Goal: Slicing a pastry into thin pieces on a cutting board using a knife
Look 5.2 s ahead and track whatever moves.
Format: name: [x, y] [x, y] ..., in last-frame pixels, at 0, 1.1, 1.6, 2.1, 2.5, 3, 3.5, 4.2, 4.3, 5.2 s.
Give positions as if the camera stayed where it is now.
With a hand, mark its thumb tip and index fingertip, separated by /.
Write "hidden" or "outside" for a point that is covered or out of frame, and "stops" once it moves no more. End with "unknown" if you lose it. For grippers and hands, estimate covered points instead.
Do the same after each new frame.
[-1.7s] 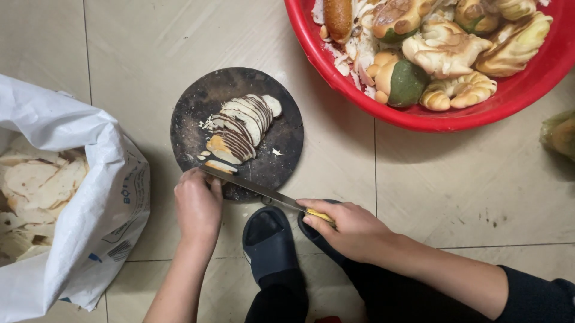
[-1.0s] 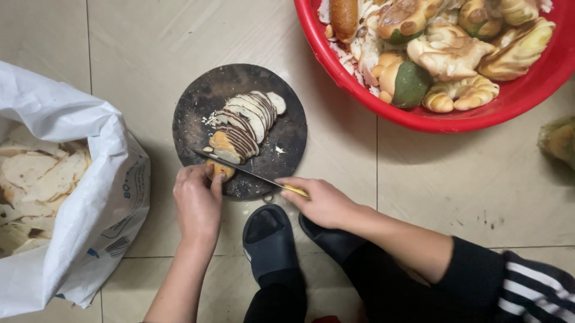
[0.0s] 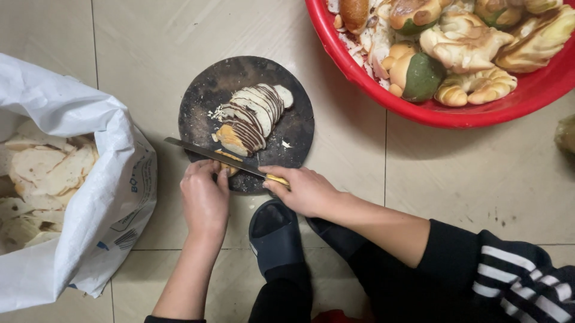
yellow-handled knife: [230, 161] [231, 165] [284, 183] [274, 189] [228, 166] [288, 184] [282, 193] [255, 176] [276, 182] [255, 181]
right hand: [270, 186]/[263, 174] [270, 190]/[262, 176] [325, 209]/[314, 194] [315, 215]/[301, 199] [266, 190]/[258, 177] [330, 213]/[319, 198] [326, 221]/[313, 204] [292, 197]/[284, 183] [318, 206]/[306, 191] [297, 205]/[283, 190]

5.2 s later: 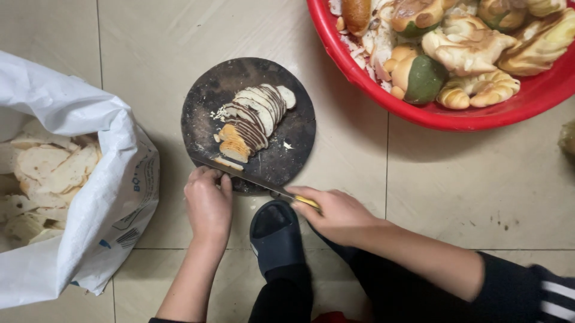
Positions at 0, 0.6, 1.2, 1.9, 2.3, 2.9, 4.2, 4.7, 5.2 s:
yellow-handled knife: [257, 181] [289, 191] [280, 193] [265, 184] [286, 189] [270, 183] [265, 188] [238, 176] [243, 175]
left hand: [227, 180]/[225, 179] [226, 177]/[222, 171] [218, 183]/[220, 176] [231, 181]/[231, 179] [238, 182]/[229, 174] [232, 179]/[215, 165] [222, 179]/[214, 173] [223, 179]/[215, 176] [222, 177]/[212, 170]
right hand: [298, 206]/[285, 190] [330, 216]/[317, 202] [327, 219]/[316, 206] [303, 207]/[292, 193] [324, 211]/[313, 199] [301, 205]/[291, 192] [307, 213]/[293, 197] [277, 199]/[267, 187] [281, 199]/[273, 186]

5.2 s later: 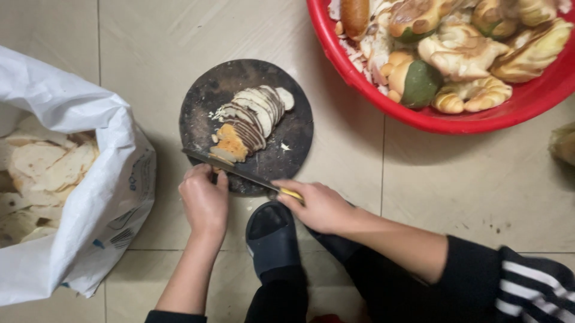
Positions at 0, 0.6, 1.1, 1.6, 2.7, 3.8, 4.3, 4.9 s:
yellow-handled knife: [244, 174] [272, 189] [238, 173] [271, 182] [245, 177] [277, 187] [276, 187] [262, 182]
right hand: [282, 199]/[273, 186] [314, 216]/[299, 200] [275, 197]/[267, 184] [307, 203]/[296, 191] [281, 198]/[272, 186] [316, 210]/[302, 197] [316, 209]/[303, 197] [300, 204]/[288, 195]

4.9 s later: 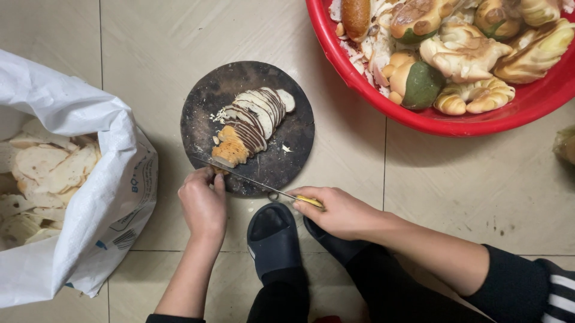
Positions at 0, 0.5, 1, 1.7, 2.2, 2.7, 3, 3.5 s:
yellow-handled knife: [261, 184] [233, 174] [274, 189] [271, 191] [256, 185] [240, 181] [233, 177] [280, 193]
right hand: [299, 206]/[287, 197] [265, 195]/[259, 186] [312, 209]/[300, 199] [306, 211]/[294, 199] [288, 205]/[280, 195] [267, 200]/[261, 190] [259, 194]/[252, 185] [322, 216]/[310, 204]

